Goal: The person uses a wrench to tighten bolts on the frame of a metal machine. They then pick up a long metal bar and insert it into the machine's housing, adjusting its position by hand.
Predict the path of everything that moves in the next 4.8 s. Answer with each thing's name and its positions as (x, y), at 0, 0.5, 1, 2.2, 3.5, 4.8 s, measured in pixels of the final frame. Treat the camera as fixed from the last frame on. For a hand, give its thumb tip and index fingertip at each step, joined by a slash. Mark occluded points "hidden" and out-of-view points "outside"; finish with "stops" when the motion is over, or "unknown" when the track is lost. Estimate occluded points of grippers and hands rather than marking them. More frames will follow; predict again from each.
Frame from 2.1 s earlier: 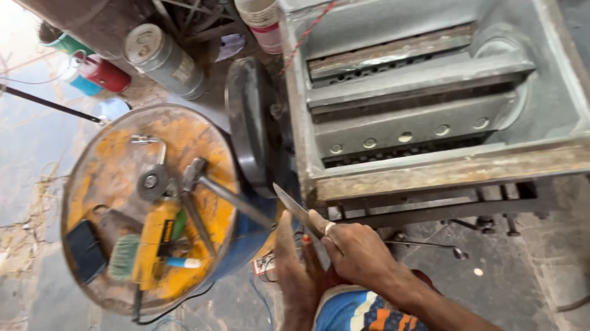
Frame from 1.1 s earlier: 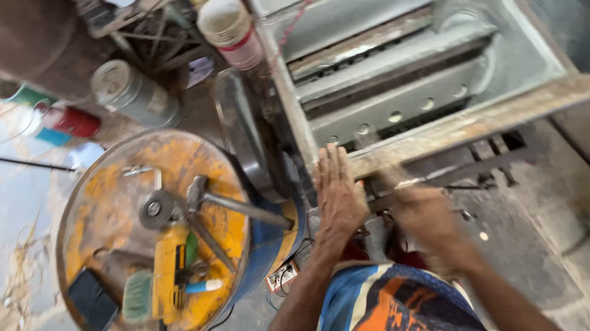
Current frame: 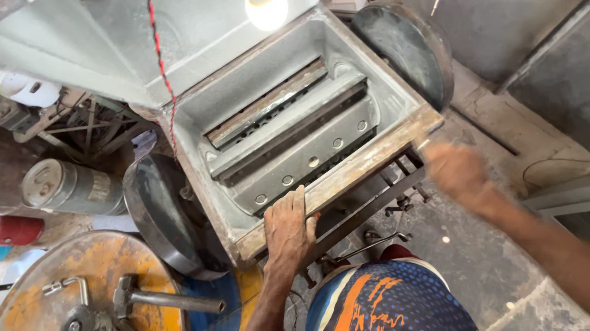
knife with cloth-wrapped handle: (442, 165) (460, 149) (494, 125) (405, 155) (394, 140) (462, 156)
long rusty metal bar: (343, 177) (348, 176) (347, 178) (361, 174) (356, 168) (359, 180)
left hand: (315, 219)/(300, 186) (317, 218)/(307, 182) (336, 211)/(312, 180) (354, 198)/(334, 187) (340, 199)/(329, 180) (352, 203)/(339, 179)
right hand: (428, 165)/(429, 171) (439, 163)/(438, 156) (488, 130)/(497, 133) (412, 155)/(398, 147) (408, 147)/(405, 145) (464, 152)/(457, 146)

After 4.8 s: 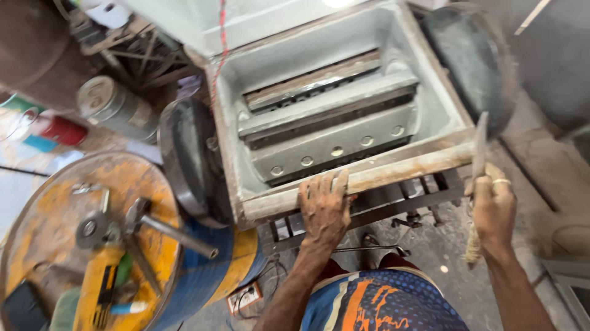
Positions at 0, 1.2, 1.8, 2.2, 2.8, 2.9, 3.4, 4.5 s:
knife with cloth-wrapped handle: (478, 184) (363, 197) (318, 217) (290, 222) (287, 234) (260, 232) (364, 202) (480, 232)
long rusty metal bar: (367, 178) (347, 183) (326, 191) (317, 198) (305, 199) (317, 196) (353, 194) (368, 188)
left hand: (351, 198)/(344, 170) (327, 203)/(310, 170) (241, 230)/(226, 198) (236, 238)/(224, 203) (216, 235)/(221, 204) (225, 234)/(226, 204) (324, 238)/(314, 198) (408, 209)/(390, 172)
right hand: (481, 180)/(476, 173) (367, 203)/(373, 199) (315, 221)/(310, 213) (282, 225)/(287, 228) (284, 228)/(280, 217) (280, 234)/(268, 212) (365, 207)/(375, 211) (476, 219)/(477, 224)

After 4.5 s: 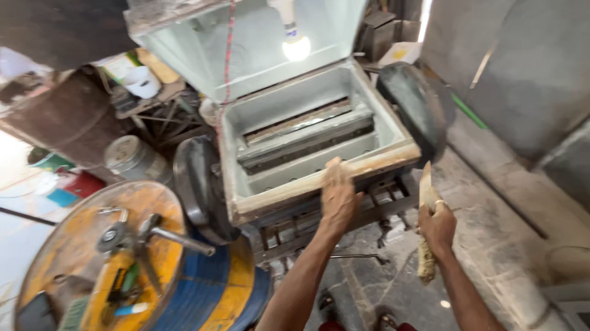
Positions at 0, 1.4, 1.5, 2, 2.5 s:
knife with cloth-wrapped handle: (428, 216) (335, 189) (329, 172) (318, 163) (313, 160)
long rusty metal bar: (330, 179) (325, 169) (325, 168) (323, 167) (326, 173)
left hand: (363, 195)/(345, 165) (299, 191)/(291, 170) (298, 190)/(292, 171) (291, 187)/(294, 177) (304, 180)/(295, 175)
right hand: (422, 204)/(426, 211) (329, 183)/(328, 179) (325, 166)/(323, 160) (314, 160)/(307, 166) (309, 157)/(301, 158)

